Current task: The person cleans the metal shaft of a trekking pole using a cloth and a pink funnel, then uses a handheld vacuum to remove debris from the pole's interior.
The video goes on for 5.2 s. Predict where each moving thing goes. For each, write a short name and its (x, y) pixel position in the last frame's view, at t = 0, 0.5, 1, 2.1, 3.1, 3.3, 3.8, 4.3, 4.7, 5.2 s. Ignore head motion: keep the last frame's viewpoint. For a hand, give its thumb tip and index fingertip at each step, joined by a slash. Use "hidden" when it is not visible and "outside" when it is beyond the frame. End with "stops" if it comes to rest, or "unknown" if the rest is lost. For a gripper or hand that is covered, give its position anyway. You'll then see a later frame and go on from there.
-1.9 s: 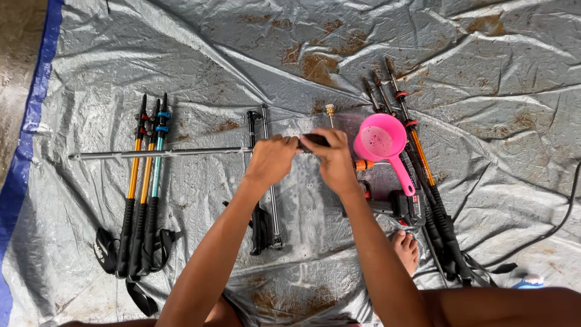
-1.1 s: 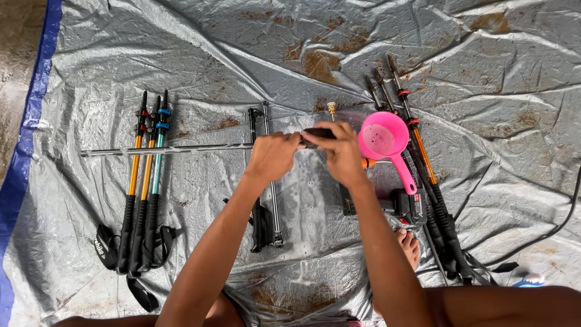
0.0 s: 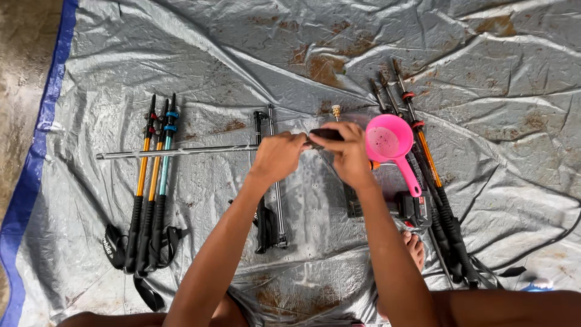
thin silver pole shaft with tip: (221, 149) (220, 149) (224, 153) (227, 161) (221, 150) (228, 154) (220, 149) (223, 151) (225, 149) (218, 147)
dark scrubbing brush: (326, 137) (339, 132) (341, 129) (335, 128) (344, 132) (324, 137) (344, 131) (328, 135) (324, 136) (335, 131)
right hand: (333, 145)/(311, 139) (342, 139)/(324, 131) (338, 138)/(326, 131) (337, 133)/(320, 124) (342, 141)/(329, 134) (324, 144)/(309, 144) (343, 138)/(332, 133) (323, 144)/(314, 140) (321, 147)/(309, 143) (329, 143)/(322, 137)

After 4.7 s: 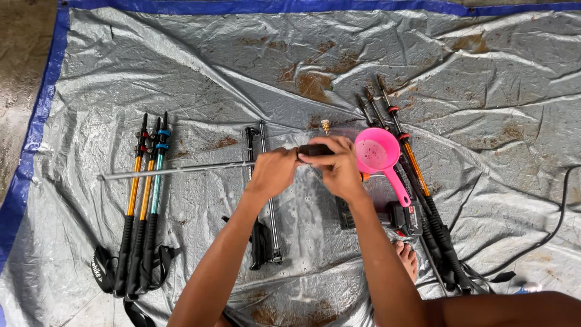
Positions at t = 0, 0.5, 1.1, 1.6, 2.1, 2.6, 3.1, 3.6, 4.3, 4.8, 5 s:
thin silver pole shaft with tip: (219, 166) (212, 164) (223, 163) (214, 163) (213, 166) (208, 162) (209, 158) (214, 170) (226, 177) (225, 177) (219, 174)
dark scrubbing brush: (315, 152) (326, 147) (317, 149) (322, 149) (334, 147) (322, 149) (326, 146) (317, 151) (340, 140) (334, 148) (339, 155)
left hand: (297, 163)/(294, 159) (290, 160)/(286, 162) (290, 162)/(292, 163) (287, 164)/(292, 162) (284, 165)/(289, 155) (291, 164)/(292, 158) (295, 160)/(289, 155) (292, 163)/(287, 164) (296, 160)/(299, 157) (296, 155)/(302, 151) (293, 153)/(299, 149)
right hand: (313, 162)/(301, 158) (320, 158)/(313, 153) (311, 162)/(304, 155) (318, 161)/(310, 154) (329, 157)/(321, 148) (317, 160)/(310, 152) (320, 154)/(314, 148) (311, 161)/(305, 157) (333, 146)/(338, 122) (329, 145)/(334, 127) (333, 154)/(338, 139)

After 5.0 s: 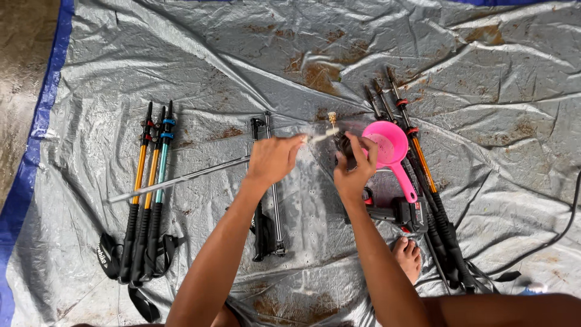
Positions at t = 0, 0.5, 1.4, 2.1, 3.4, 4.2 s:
thin silver pole shaft with tip: (225, 164) (232, 170) (237, 165) (248, 180) (231, 177) (245, 177)
dark scrubbing brush: (348, 148) (342, 141) (328, 157) (337, 151) (338, 145) (345, 140)
left hand: (300, 146)/(306, 141) (305, 153)/(311, 148) (307, 143)/(310, 140) (302, 149)/(303, 142) (298, 150)/(299, 158) (305, 151)/(304, 159)
right hand: (341, 147)/(347, 132) (335, 137)/(344, 121) (320, 157)/(328, 144) (328, 148)/(336, 134) (326, 148)/(334, 130) (337, 131)/(352, 122)

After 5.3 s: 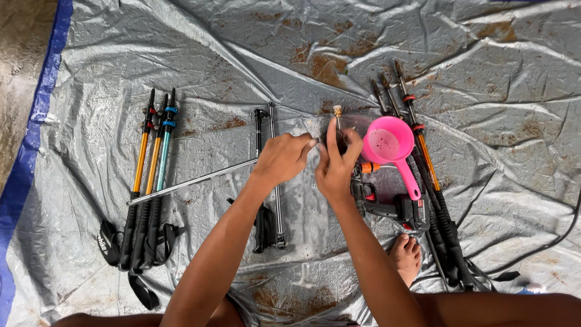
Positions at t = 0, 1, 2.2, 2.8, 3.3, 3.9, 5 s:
thin silver pole shaft with tip: (236, 167) (228, 167) (243, 170) (234, 164) (227, 160) (216, 153) (207, 151)
dark scrubbing brush: (335, 143) (326, 148) (349, 135) (333, 144) (351, 139) (323, 142) (333, 139)
left hand: (310, 140)/(306, 151) (306, 145)/(298, 154) (313, 153)/(308, 149) (303, 146)/(302, 152) (304, 146)/(297, 156) (297, 139)/(290, 147) (293, 146)/(287, 153)
right hand: (326, 143)/(332, 120) (317, 151)/(327, 132) (340, 136)/(351, 116) (325, 144)/(336, 126) (345, 137)/(357, 119) (323, 146)/(311, 135) (326, 146)/(319, 139)

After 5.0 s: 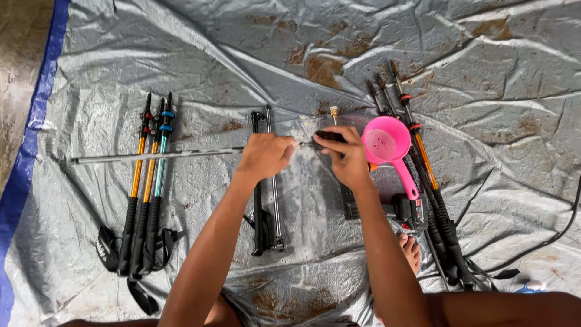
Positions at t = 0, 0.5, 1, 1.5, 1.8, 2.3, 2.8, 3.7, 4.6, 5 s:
thin silver pole shaft with tip: (203, 153) (213, 145) (292, 163) (295, 198) (294, 191) (303, 188) (303, 184) (304, 176) (295, 188) (295, 188)
dark scrubbing brush: (329, 139) (344, 139) (311, 146) (305, 159) (299, 163) (355, 132) (380, 139) (376, 151) stops
black cordless pressure washer gun: (350, 196) (350, 196) (350, 196) (350, 196) (350, 196) (350, 196) (350, 196) (345, 178) (324, 179) (322, 174)
left hand: (289, 147)/(283, 154) (291, 148)/(303, 145) (310, 117)/(303, 98) (299, 163)/(300, 162) (296, 170)/(294, 163) (305, 189)/(306, 166) (306, 188)/(304, 160) (316, 173)/(314, 154) (343, 185)/(336, 180) (314, 161)/(323, 175)
right hand: (322, 147)/(315, 139) (339, 139)/(342, 123) (296, 152)/(313, 134) (294, 164)/(308, 152) (292, 172)/(303, 152) (351, 143)/(361, 119) (365, 146)/(370, 133) (339, 192)/(354, 154) (336, 211)/(330, 155) (329, 191)/(333, 175)

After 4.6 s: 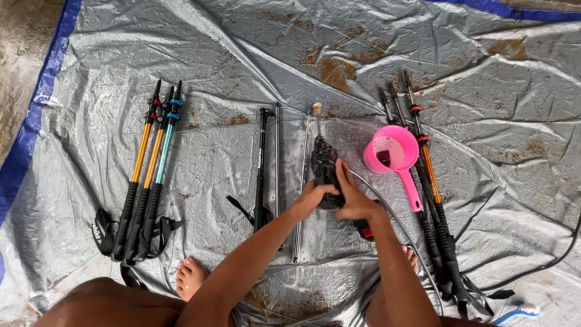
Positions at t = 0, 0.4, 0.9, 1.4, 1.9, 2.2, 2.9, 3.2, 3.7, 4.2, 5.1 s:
black cordless pressure washer gun: (332, 183) (330, 180) (326, 163) (312, 176) (312, 171) (319, 170) (319, 163) (319, 166) stops
black pole handle section with strap: (260, 179) (260, 179) (278, 179) (281, 177) (283, 179) (283, 179) (282, 173) (279, 170) (280, 166) (282, 156) (283, 142)
silver pole middle section with black clamp: (277, 176) (277, 176) (277, 176) (291, 184) stops
left hand: (347, 191)/(339, 185) (319, 164)/(326, 179) (284, 178)/(275, 167) (289, 201)/(284, 181) (288, 182)/(279, 166) (289, 187)/(276, 169) (288, 182)/(281, 170) (284, 181)/(275, 172) (285, 184)/(274, 179) (286, 184)/(274, 181) (291, 189)/(278, 173)
right hand: (337, 216)/(336, 159) (331, 196)/(336, 179) (339, 179)/(336, 165) (329, 190)/(324, 176) (331, 187)/(328, 173) (339, 188)/(334, 175) (338, 182)/(335, 169) (337, 187)/(335, 172) stops

